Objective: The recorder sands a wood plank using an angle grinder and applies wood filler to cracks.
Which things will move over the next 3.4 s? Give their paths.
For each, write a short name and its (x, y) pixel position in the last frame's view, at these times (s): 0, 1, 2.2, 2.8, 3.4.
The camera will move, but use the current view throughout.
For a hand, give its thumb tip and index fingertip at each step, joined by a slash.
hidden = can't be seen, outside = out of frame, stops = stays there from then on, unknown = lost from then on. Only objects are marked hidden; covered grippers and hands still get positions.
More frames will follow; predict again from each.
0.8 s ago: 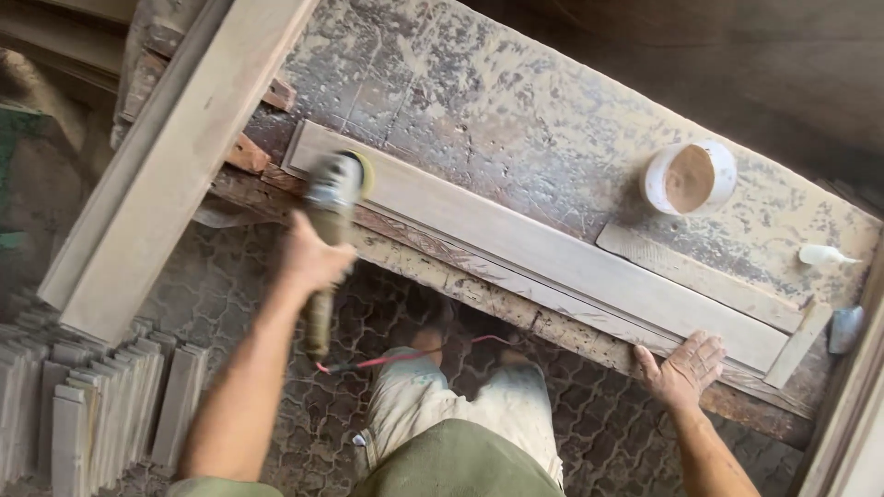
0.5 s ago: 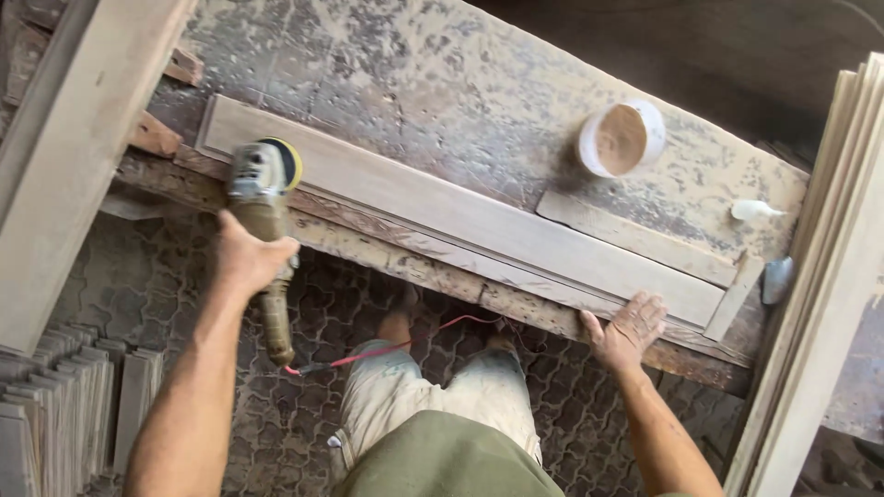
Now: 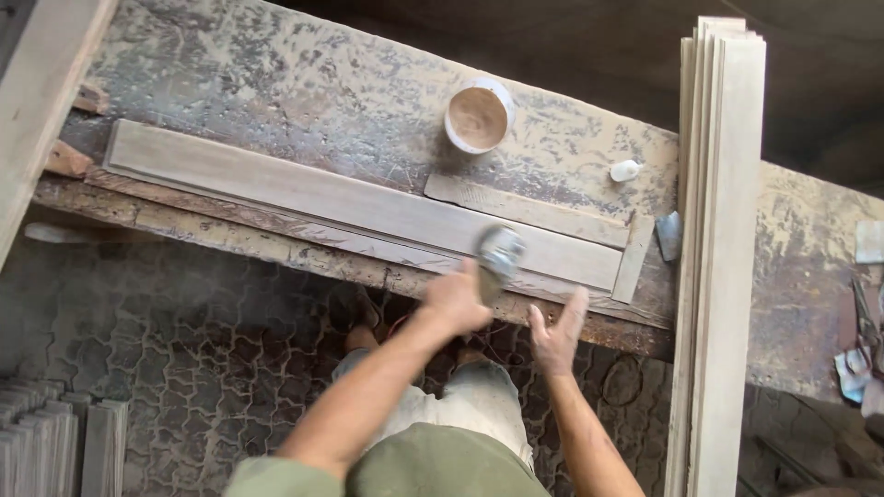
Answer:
angle grinder with yellow sanding disc: (482, 279) (119, 224) (339, 252) (261, 240) (581, 346)
left hand: (479, 311)/(460, 269) (141, 236)/(107, 220) (338, 280)/(322, 252) (283, 261)/(246, 239) (589, 371)/(567, 341)
right hand: (529, 309)/(577, 286) (537, 301)/(580, 274) (546, 338)/(576, 320) (513, 347)/(536, 324) (515, 407)/(513, 409)

